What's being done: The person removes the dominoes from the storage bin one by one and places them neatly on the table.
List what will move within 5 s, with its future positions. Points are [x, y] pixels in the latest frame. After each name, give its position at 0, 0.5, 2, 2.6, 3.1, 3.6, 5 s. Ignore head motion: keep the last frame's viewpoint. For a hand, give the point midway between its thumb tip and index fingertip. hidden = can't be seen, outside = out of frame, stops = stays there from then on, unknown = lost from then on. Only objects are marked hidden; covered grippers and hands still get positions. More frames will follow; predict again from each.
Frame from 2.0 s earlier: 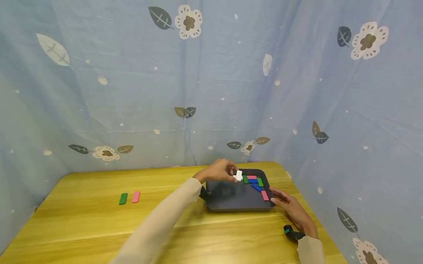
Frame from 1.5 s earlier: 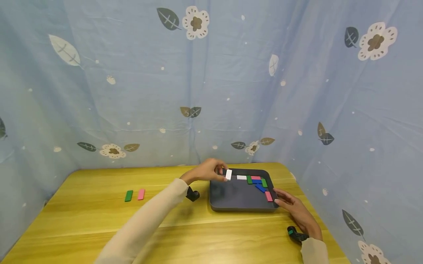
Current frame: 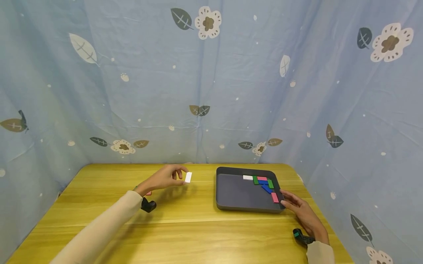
white domino: [188, 177] [174, 183] [158, 190] stops
left hand: [185, 178] [171, 184] [157, 187] [179, 181] [204, 178] [223, 176] [270, 196]

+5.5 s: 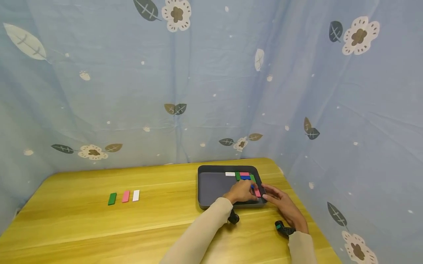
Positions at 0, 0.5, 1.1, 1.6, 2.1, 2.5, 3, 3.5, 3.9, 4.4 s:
pink domino: [258, 193] [258, 193] [258, 193] [256, 192] [251, 190] [246, 188] [238, 184] [227, 179] [217, 178] [207, 178]
left hand: [257, 195] [256, 196] [256, 194] [254, 194] [250, 192] [245, 190] [237, 185] [225, 181] [216, 180] [205, 181]

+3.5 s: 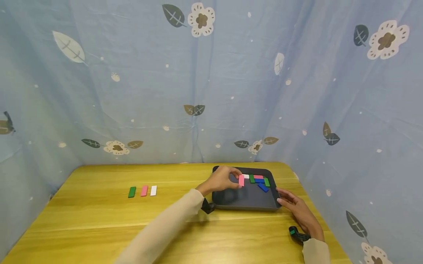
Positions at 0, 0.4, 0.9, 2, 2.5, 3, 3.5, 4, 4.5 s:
pink domino: [241, 180] [232, 179] [222, 178] [185, 185] [171, 188] [163, 191] stops
left hand: [240, 182] [231, 181] [220, 181] [183, 186] [169, 190] [161, 191] [161, 192] [167, 183] [191, 174]

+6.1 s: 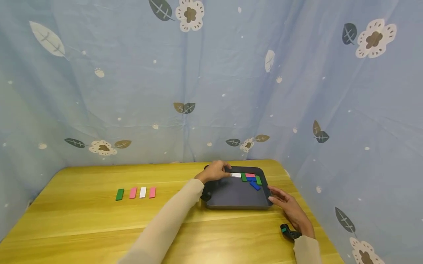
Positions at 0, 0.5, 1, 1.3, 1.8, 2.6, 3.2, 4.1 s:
white domino: [236, 175] [236, 175] [239, 183] [240, 185] [239, 186] [237, 182] [231, 177] [208, 174]
left hand: [230, 172] [231, 177] [232, 183] [235, 186] [238, 187] [235, 183] [229, 178] [206, 176]

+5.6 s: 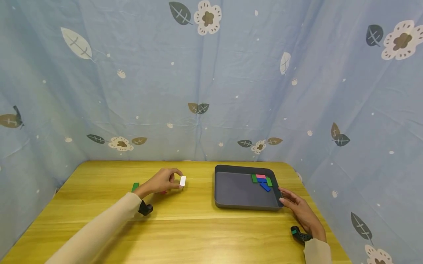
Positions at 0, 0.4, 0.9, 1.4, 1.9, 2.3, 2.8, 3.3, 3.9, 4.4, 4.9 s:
white domino: [182, 181] [177, 184] [173, 187] stops
left hand: [180, 182] [174, 185] [171, 188] [173, 183] [192, 172] [209, 168] [228, 168] [240, 170] [246, 174] [248, 177] [249, 180]

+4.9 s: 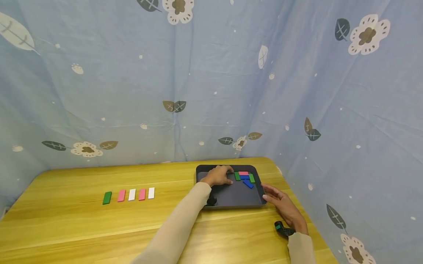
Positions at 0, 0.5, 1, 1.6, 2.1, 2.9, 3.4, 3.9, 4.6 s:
green domino: [237, 176] [238, 178] [237, 178] [230, 173] [217, 171] [196, 174] [174, 181] [159, 187] [134, 201]
left hand: [232, 178] [236, 180] [236, 179] [228, 174] [216, 172] [193, 176] [173, 183] [157, 189] [132, 202]

